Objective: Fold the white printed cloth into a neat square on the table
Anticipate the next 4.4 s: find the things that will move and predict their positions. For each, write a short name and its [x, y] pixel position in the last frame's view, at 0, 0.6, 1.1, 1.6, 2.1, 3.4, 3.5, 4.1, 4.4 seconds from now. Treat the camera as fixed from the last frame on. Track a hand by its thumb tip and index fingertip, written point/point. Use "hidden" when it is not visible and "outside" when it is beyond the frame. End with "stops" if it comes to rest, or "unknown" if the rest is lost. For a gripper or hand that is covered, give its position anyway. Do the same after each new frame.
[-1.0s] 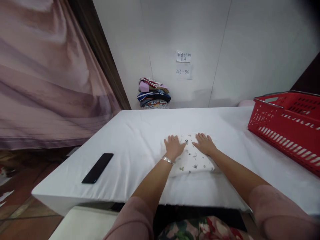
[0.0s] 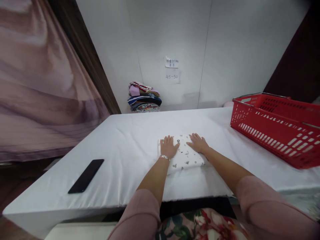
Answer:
right hand: [188, 143]/[189, 137] [202, 136]/[199, 137] [197, 136]/[197, 135] [197, 135]/[198, 133] [196, 134]/[198, 133] [196, 133]/[195, 129] [189, 135]/[187, 128] [186, 139]/[184, 136] [188, 141]/[186, 135]

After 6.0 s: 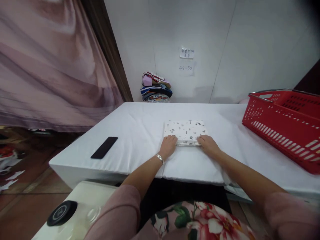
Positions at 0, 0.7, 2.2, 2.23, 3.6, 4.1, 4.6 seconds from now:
left hand: [174, 142]/[177, 141] [181, 144]/[182, 142] [183, 147]/[184, 146] [183, 147]/[184, 146] [173, 140]/[172, 137] [178, 139]/[175, 133] [177, 128]/[173, 124]
right hand: [201, 142]/[197, 140] [198, 143]/[194, 142] [198, 145]/[195, 144] [197, 145]/[193, 142] [200, 143]/[200, 138] [193, 127]/[196, 123] [194, 130]/[197, 126]

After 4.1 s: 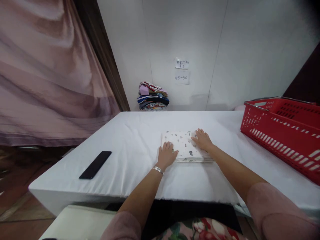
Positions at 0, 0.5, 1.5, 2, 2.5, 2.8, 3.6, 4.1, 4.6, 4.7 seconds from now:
left hand: [177, 152]/[173, 145] [176, 139]/[171, 135] [175, 140]/[170, 135] [181, 137]/[176, 132] [180, 140]/[178, 135] [181, 141]/[178, 135] [179, 154]/[179, 151] [179, 157]/[180, 156] stops
right hand: [192, 138]/[195, 133] [193, 141]/[196, 136] [185, 135]/[188, 130] [188, 137]/[192, 131] [179, 138]/[181, 133] [180, 136]/[181, 134] [191, 145]/[189, 142] [202, 156]/[197, 155] stops

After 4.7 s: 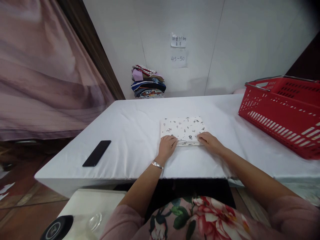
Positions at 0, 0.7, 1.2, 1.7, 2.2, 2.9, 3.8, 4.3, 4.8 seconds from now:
left hand: [177, 141]/[179, 141] [178, 143]/[179, 141] [178, 142]/[179, 141] [178, 142]/[179, 141] [178, 143]/[179, 142] [181, 140]/[182, 141] [171, 136]/[168, 131] [173, 131]/[170, 130] [172, 126]/[169, 121]
right hand: [199, 139]/[196, 139] [200, 142]/[197, 142] [201, 139]/[197, 141] [200, 140]/[200, 143] [201, 141]/[199, 142] [202, 142]/[199, 144] [187, 133]/[187, 128] [192, 126]/[194, 120] [188, 122]/[191, 117]

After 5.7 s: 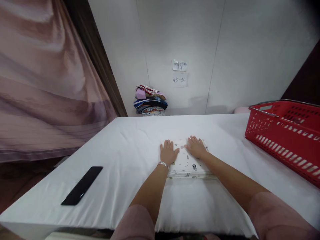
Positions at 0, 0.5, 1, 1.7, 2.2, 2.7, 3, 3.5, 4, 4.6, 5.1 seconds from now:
white printed cloth: [187, 158] [187, 158] [187, 158] [187, 158] [187, 158] [190, 158] [188, 158] [187, 164] stops
left hand: [178, 148]/[173, 142] [177, 148]/[173, 142] [178, 148]/[173, 142] [178, 147]/[173, 142] [181, 157]/[176, 149] [169, 154]/[164, 150] [170, 163]/[163, 160] [165, 164]/[158, 160] [160, 169]/[156, 172] [160, 169]/[157, 175] [160, 169]/[157, 175]
right hand: [185, 145]/[187, 139] [178, 147]/[178, 142] [193, 147]/[194, 141] [184, 151]/[184, 144] [191, 149]/[192, 143] [213, 157]/[215, 151] [211, 162]/[213, 156] [215, 171]/[218, 161] [219, 176]/[226, 186] [215, 180]/[225, 187] [214, 180]/[225, 187]

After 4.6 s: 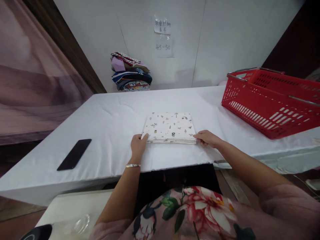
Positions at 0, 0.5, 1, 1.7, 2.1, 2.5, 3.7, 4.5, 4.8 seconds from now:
left hand: [147, 134]/[145, 139] [147, 134]/[145, 139] [147, 134]/[145, 139] [147, 134]/[145, 139] [147, 134]/[145, 139] [147, 134]/[142, 134] [162, 140]/[164, 141] [157, 133]/[158, 130] [157, 134]/[155, 128]
right hand: [192, 136]/[199, 139] [191, 136]/[199, 139] [191, 137]/[199, 140] [193, 138]/[198, 142] [192, 138]/[198, 140] [194, 137]/[196, 136] [184, 141]/[183, 143] [168, 150]/[161, 141] [166, 146]/[161, 137]

